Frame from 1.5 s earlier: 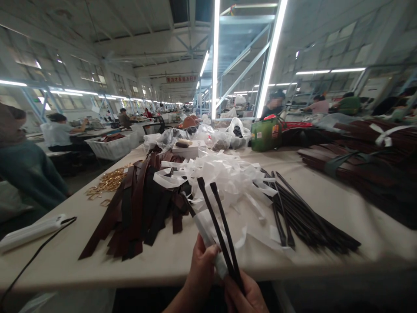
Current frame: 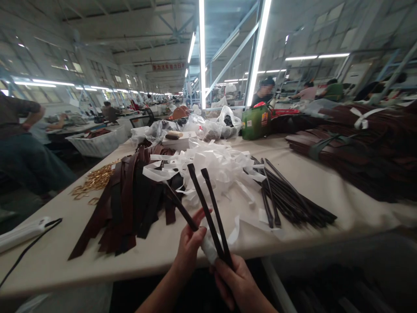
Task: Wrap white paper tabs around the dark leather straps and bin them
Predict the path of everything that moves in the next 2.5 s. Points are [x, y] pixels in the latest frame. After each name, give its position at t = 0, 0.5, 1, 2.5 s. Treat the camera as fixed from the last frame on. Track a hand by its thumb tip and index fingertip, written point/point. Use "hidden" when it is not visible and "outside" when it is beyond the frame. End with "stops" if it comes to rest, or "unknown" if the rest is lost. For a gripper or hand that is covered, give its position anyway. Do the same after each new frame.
dark leather strap: [197, 230] [205, 233] [240, 213] hidden
dark leather strap: [210, 221] [218, 220] [260, 209] [375, 308]
dark leather strap: [220, 223] [229, 223] [270, 216] [387, 306]
white paper sleeve: [208, 247] [216, 250] [249, 232] hidden
left hand: [205, 224]/[206, 211] [221, 245]/[228, 237] [237, 270]/[238, 275] [217, 239]/[214, 225]
right hand: [215, 256]/[211, 272] [226, 263]/[219, 278] [261, 248]/[249, 262] outside

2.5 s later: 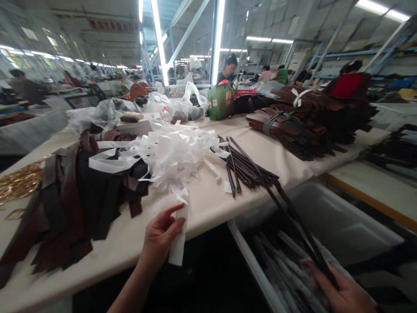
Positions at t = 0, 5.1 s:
dark leather strap: [298, 233] [176, 225]
dark leather strap: [305, 230] [194, 214]
white paper sleeve: [179, 230] [189, 236]
left hand: [185, 218]/[182, 206] [173, 210]/[188, 209]
right hand: [309, 265]/[302, 266] [198, 241]/[196, 254]

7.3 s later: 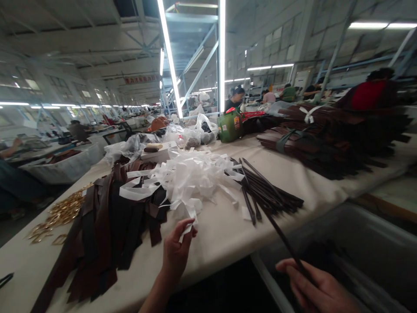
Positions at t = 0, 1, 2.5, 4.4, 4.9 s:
dark leather strap: [290, 250] [208, 208] [235, 285] [197, 247] [195, 256]
white paper sleeve: [189, 226] [208, 260] [184, 228] [188, 232] [193, 253]
left hand: [192, 228]/[194, 221] [201, 293]/[217, 284] [183, 222]/[182, 226] [201, 253]/[211, 251] [201, 255]/[212, 248]
right hand: [276, 262]/[267, 269] [203, 228]/[208, 233] [247, 306]/outside unknown

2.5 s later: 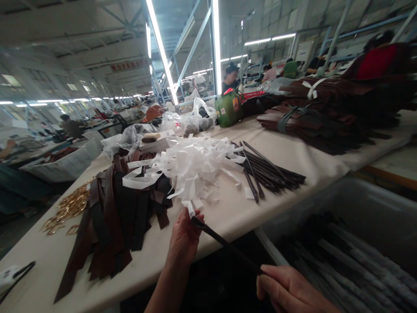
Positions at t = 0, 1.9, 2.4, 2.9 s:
dark leather strap: [242, 256] [204, 226] [203, 234] [203, 236]
white paper sleeve: [190, 210] [194, 213] [200, 232] [217, 251]
left hand: [188, 205]/[188, 209] [208, 231]/[217, 229] [209, 233]/[218, 226] [199, 225]/[207, 233]

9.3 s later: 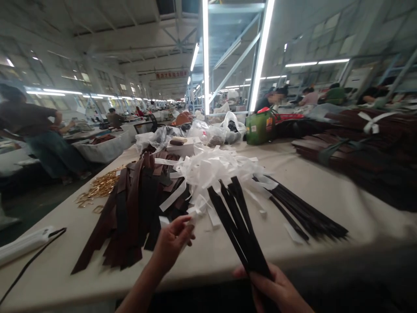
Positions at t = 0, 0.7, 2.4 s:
bunch of dark leather straps: [248, 243] [252, 203] [238, 277]
white paper sleeve: [194, 212] [228, 249] [176, 224]
left hand: [192, 224]/[194, 219] [220, 276]/[223, 283] [181, 222]/[183, 223]
right hand: [245, 261]/[231, 265] [243, 211]/[240, 213] outside

